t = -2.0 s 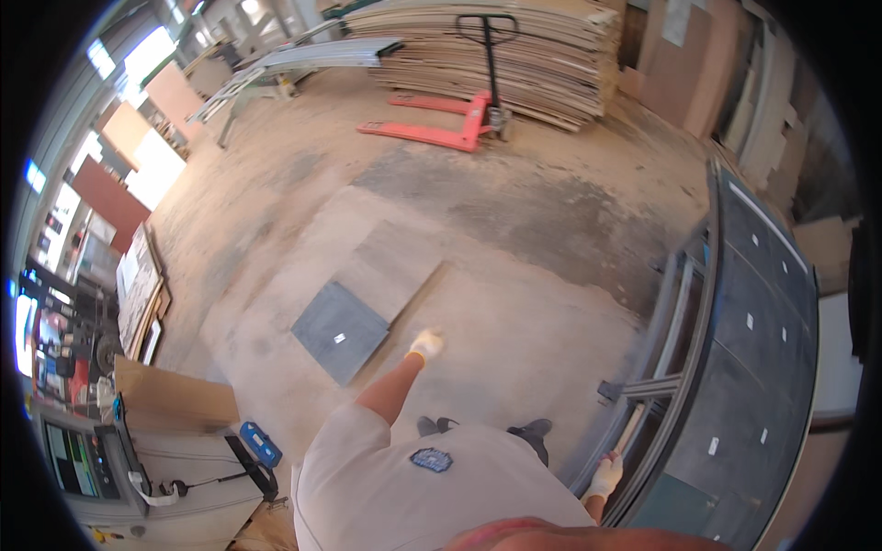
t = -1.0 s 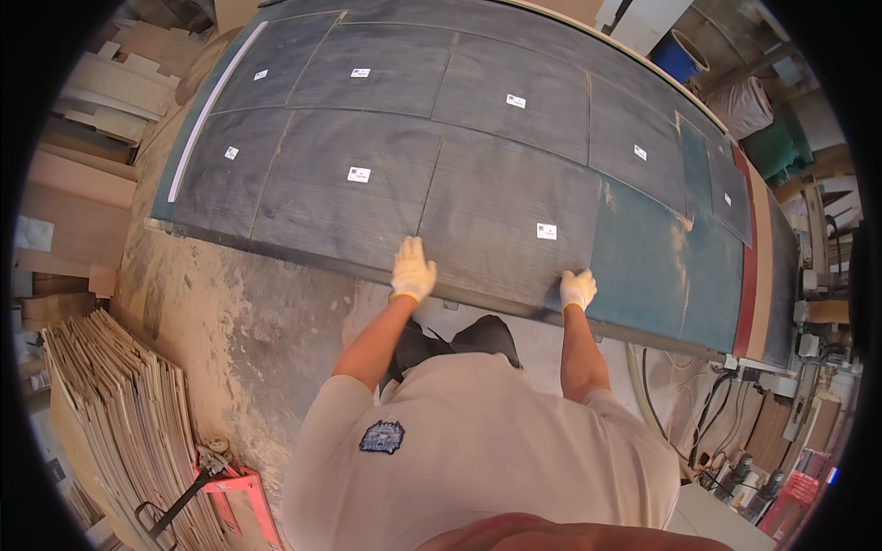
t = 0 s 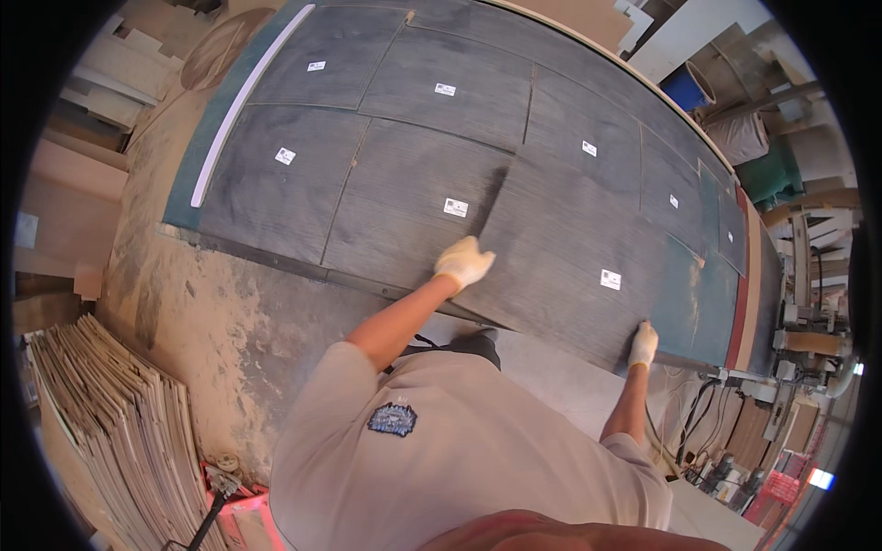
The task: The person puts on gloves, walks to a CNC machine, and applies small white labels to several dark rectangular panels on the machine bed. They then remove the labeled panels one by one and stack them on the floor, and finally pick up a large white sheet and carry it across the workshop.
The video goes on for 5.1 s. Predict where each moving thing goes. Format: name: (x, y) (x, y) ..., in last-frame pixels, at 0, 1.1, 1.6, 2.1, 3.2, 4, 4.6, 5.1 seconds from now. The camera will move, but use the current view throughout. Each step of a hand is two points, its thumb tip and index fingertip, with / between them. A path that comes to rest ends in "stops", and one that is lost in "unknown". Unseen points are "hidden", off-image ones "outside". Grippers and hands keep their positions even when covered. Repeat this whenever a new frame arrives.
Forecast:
dark labeled panel: (568, 262) (427, 210) (556, 385) (482, 492) (433, 518) stops
left hand: (485, 254)/(467, 249) (338, 216)/(328, 210) (506, 323)/(486, 299) (546, 417)/(545, 407) (497, 456)/(492, 448) (297, 320)/(292, 312) (237, 208)/(226, 199) (219, 191)/(216, 205)
right hand: (640, 319)/(636, 325) (520, 254)/(513, 261) (551, 485)/(545, 470) (483, 526)/(482, 520) (456, 494)/(450, 494) (420, 304)/(420, 289) (340, 249)/(348, 223) (351, 217)/(358, 227)

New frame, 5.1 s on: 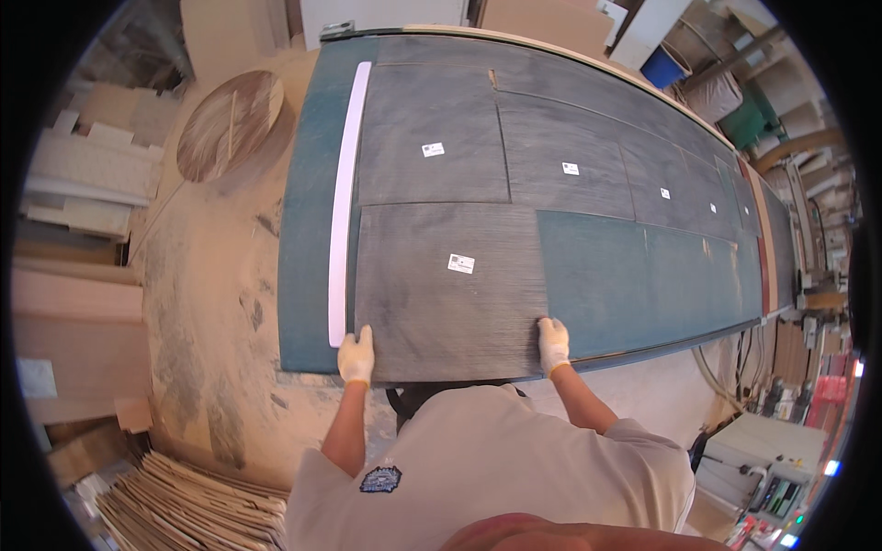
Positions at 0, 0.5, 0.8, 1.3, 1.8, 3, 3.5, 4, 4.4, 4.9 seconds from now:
dark labeled panel: (451, 289) (442, 144) (434, 146) (415, 150) (480, 250) (531, 543) (567, 523) (567, 523) (567, 523) hidden
dark labeled panel: (433, 138) (433, 138) (433, 138) (431, 218) (449, 380) (574, 531) hidden hidden hidden hidden
left hand: (368, 325)/(357, 337) (384, 183)/(359, 178) (377, 177)/(350, 181) (333, 165)/(324, 178) (344, 312)/(336, 293) (559, 446)/(558, 435) (617, 497)/(618, 487) (567, 490)/(560, 484) (551, 450)/(542, 445) (592, 375)/(583, 369)
right hand: (542, 318)/(543, 323) (513, 182)/(530, 171) (495, 180)/(513, 165) (495, 197)/(490, 185) (549, 387)/(546, 365) outside (557, 545)/(549, 543) (554, 525)/(551, 525) (622, 464)/(621, 457) (672, 355)/(667, 348)

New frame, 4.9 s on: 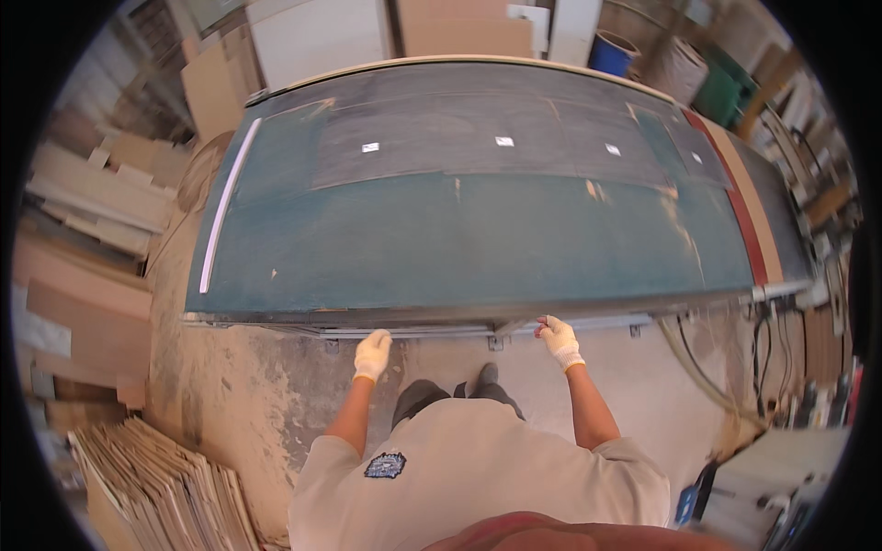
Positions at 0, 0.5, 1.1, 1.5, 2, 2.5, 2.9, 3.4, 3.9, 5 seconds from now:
dark labeled panel: (379, 142) (374, 142) (381, 145) (373, 169) (502, 144) (516, 139) (530, 148) (605, 149) (612, 149) (682, 384)
left hand: (387, 337)/(385, 333) (322, 207)/(311, 203) (320, 167)/(317, 186) (295, 212)/(296, 230) (438, 167)/(423, 173) (444, 160)/(424, 178) (420, 175)/(409, 204) (558, 163)/(544, 169) (578, 168)/(557, 163) (658, 267)/(641, 261)
right hand: (540, 329)/(535, 321) (516, 277)/(513, 272) (458, 163)/(461, 158) (435, 169)/(438, 180) (560, 145)/(569, 144) (566, 163)/(576, 152) (561, 174)/(558, 183) (656, 162)/(660, 174) (649, 169)/(658, 176) (696, 441)/(694, 431)

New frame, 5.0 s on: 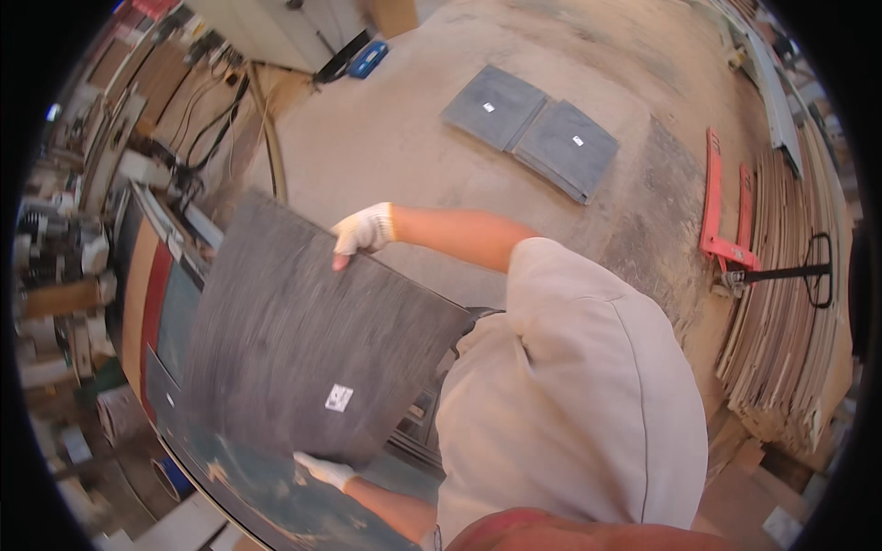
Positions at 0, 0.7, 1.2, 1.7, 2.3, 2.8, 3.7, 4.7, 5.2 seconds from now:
dark labeled panel: (320, 337) (474, 140) (491, 109) (498, 106) stops
dark labeled panel: (168, 397) (168, 397) (168, 397) (168, 397) (168, 397) (168, 397) (174, 396) (329, 400) (567, 209)
small dark scrap piece: hidden hidden hidden hidden hidden hidden hidden (437, 305) (369, 128)
left hand: (294, 453)/(301, 446) (400, 303)/(398, 307) (350, 230)/(352, 242) (348, 238)/(352, 247) (264, 302)/(267, 303) (214, 323)/(220, 328) (197, 412)/(205, 421) (415, 296)/(436, 296) (367, 136)/(363, 135)
right hand: (335, 265)/(329, 269) (482, 104)/(486, 114) (477, 123)/(479, 126) (438, 177)/(442, 181) (255, 213)/(257, 219) (180, 271)/(178, 276) (161, 353)/(156, 353) (253, 418)/(262, 425) (567, 205)/(563, 211)

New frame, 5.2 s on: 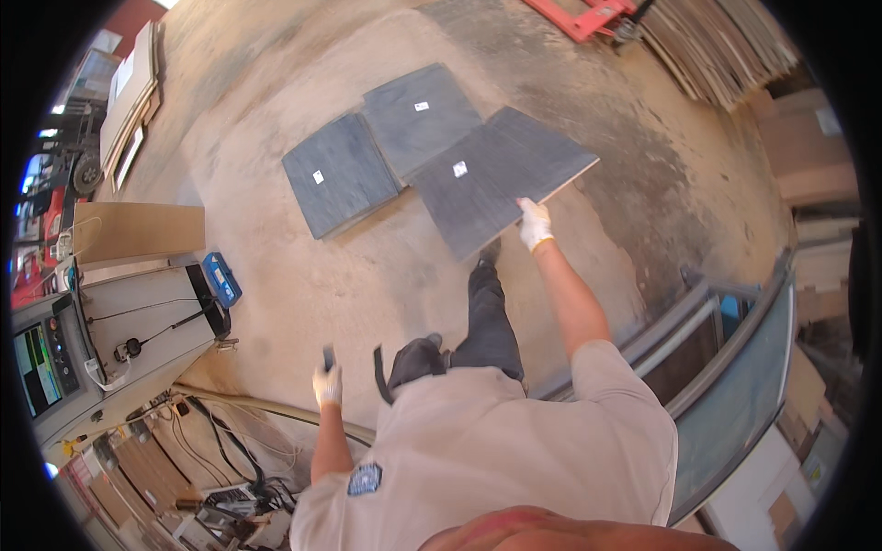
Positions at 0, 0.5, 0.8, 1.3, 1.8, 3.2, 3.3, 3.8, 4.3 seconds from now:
dark labeled panel: (499, 176) (430, 133) stops
long narrow white strip: hidden hidden (790, 337) (790, 337) (790, 337) (798, 329) (799, 319) (811, 369) (710, 464)
long dark notched offcut board: (638, 496) (638, 496) (638, 496) (638, 496) (638, 496) (638, 496) (638, 496) (638, 496) (753, 443)
small dark scrap piece: (328, 358) (389, 316) (528, 182) hidden hidden hidden hidden hidden hidden
left hand: (338, 367)/(333, 366) (398, 328)/(386, 325) (533, 189)/(525, 169) (598, 115)/(585, 112) (617, 91)/(609, 90) (784, 203)/(782, 201) (792, 240)/(790, 237) (789, 332)/(786, 334) (769, 399)/(768, 403)
right hand: (519, 197)/(520, 202) (491, 241)/(490, 243) (545, 179)/(537, 187) (689, 172)/(683, 172) (745, 75)/(741, 72) (782, 279)/(777, 289) (784, 253)/(780, 257) (794, 343)/(792, 345) (795, 325)/(791, 325)

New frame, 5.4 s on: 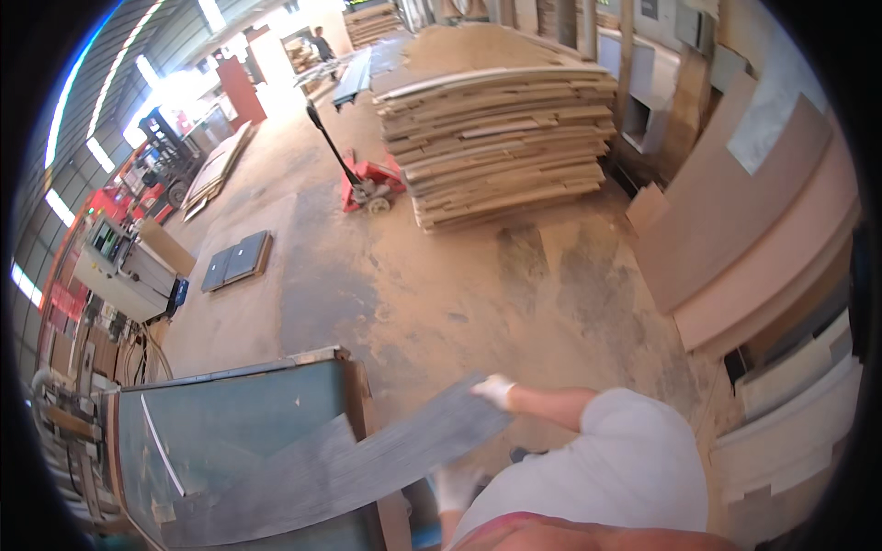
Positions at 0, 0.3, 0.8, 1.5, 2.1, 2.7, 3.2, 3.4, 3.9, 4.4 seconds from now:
long dark notched offcut board: (324, 475) (374, 386) (310, 264) (386, 88) (342, 78) (353, 77) (376, 79) (371, 72) (411, 87) hidden
left hand: (425, 477)/(443, 465) (320, 468)/(326, 451) (235, 296)/(240, 287) (341, 76)/(347, 75) (362, 80)/(366, 82) (375, 83)/(379, 85) (390, 89)/(384, 94) (393, 86)/(385, 91) (395, 93)/(397, 85) (471, 192)/(478, 194)
right hand: (467, 389)/(470, 399) (543, 220)/(548, 227) (532, 199)/(534, 211) (528, 194)/(535, 202) (408, 189)/(421, 201) (411, 140)/(419, 150) (413, 112)/(426, 115) (415, 110)/(430, 109) (406, 104)/(417, 106) (430, 201)/(433, 204)

